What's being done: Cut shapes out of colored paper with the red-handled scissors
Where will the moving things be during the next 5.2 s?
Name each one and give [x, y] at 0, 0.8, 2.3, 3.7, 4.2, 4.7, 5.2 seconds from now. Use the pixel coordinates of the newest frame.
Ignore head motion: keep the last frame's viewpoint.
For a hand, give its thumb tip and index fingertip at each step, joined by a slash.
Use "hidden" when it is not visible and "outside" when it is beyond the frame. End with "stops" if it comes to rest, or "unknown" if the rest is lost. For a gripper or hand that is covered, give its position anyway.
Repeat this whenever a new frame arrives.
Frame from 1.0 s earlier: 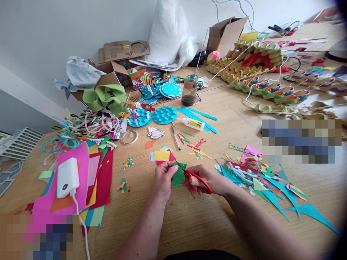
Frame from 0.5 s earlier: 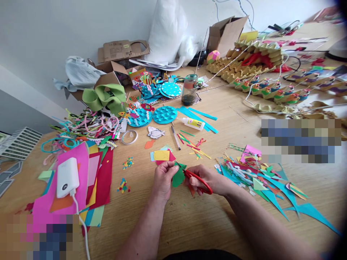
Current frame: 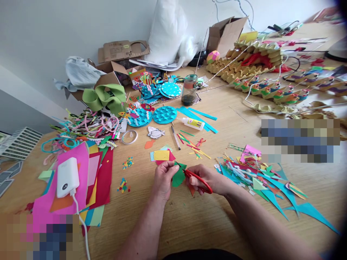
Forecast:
small green paper piece: [179, 174] [179, 174] [170, 164] stops
left hand: [180, 166]/[177, 168] [181, 168]/[178, 169] [176, 164]/[173, 160] stops

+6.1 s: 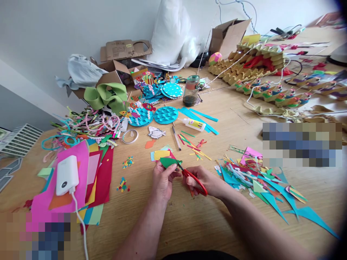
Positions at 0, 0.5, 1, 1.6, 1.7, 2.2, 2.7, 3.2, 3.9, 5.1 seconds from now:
small green paper piece: [169, 162] [170, 163] [172, 158] stops

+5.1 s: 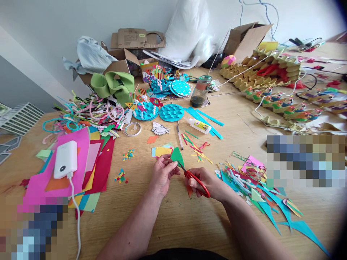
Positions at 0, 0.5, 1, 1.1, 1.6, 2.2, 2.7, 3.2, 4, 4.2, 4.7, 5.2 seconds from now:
small green paper piece: [177, 157] [177, 158] [178, 158] [178, 158] [178, 158] [178, 158] [178, 159] [177, 157] [177, 164] stops
left hand: [179, 163]/[173, 157] [180, 164]/[174, 157] [180, 164]/[174, 157] [180, 164]/[174, 158] [179, 163]/[174, 157] [179, 163]/[173, 157] [179, 163]/[173, 157] [177, 162]/[172, 157] [180, 164]/[176, 163] [180, 163]/[176, 163] [180, 164]/[178, 165] [181, 165]/[177, 167]

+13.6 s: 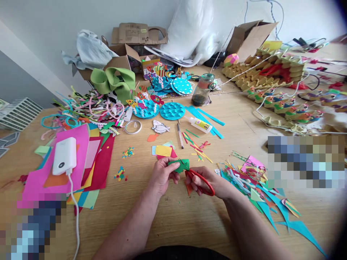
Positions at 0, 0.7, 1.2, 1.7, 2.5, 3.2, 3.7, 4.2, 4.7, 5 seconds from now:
left hand: [181, 163]/[177, 163] [184, 164]/[179, 164] [183, 163]/[181, 165] [183, 163]/[180, 166] [182, 163]/[179, 166] [183, 163]/[180, 166] [183, 163]/[180, 166] [183, 163]/[180, 166] [185, 165]/[184, 166] [183, 165]/[180, 165]

